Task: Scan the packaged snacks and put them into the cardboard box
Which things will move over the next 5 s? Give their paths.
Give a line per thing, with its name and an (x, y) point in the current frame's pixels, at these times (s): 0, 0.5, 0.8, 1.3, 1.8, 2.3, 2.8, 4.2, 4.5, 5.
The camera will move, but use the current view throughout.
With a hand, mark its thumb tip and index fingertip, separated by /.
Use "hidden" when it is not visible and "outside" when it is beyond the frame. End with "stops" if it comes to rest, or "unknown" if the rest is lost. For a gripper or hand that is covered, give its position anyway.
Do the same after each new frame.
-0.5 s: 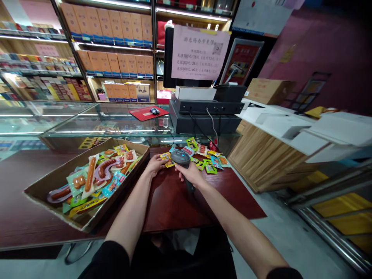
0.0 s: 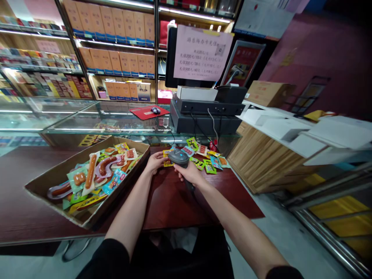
gray handheld barcode scanner: (181, 160) (184, 162) (179, 156) (171, 159) (220, 164) (209, 166) (181, 166) (186, 163) (211, 163) (236, 170)
yellow snack packet: (167, 159) (169, 159) (153, 149) hidden hidden hidden hidden hidden hidden hidden
green snack packet: (198, 164) (198, 164) (198, 164) (198, 164) (197, 161) (190, 165) (167, 157) hidden hidden hidden
left hand: (170, 158)/(168, 153) (172, 158)/(168, 153) (156, 149)/(151, 143) (149, 150)/(143, 141) (198, 161)/(192, 160) (188, 163)/(181, 160) (169, 159)/(166, 157) (136, 144)/(135, 144) (192, 155)/(188, 153) (214, 169)/(208, 159)
right hand: (173, 166)/(176, 170) (177, 168)/(179, 173) (170, 162)/(173, 166) (163, 166)/(166, 169) (212, 166)/(212, 171) (201, 170)/(203, 175) (175, 172)/(178, 176) (179, 170)/(181, 174) (203, 168)/(205, 172) (228, 172)/(228, 177)

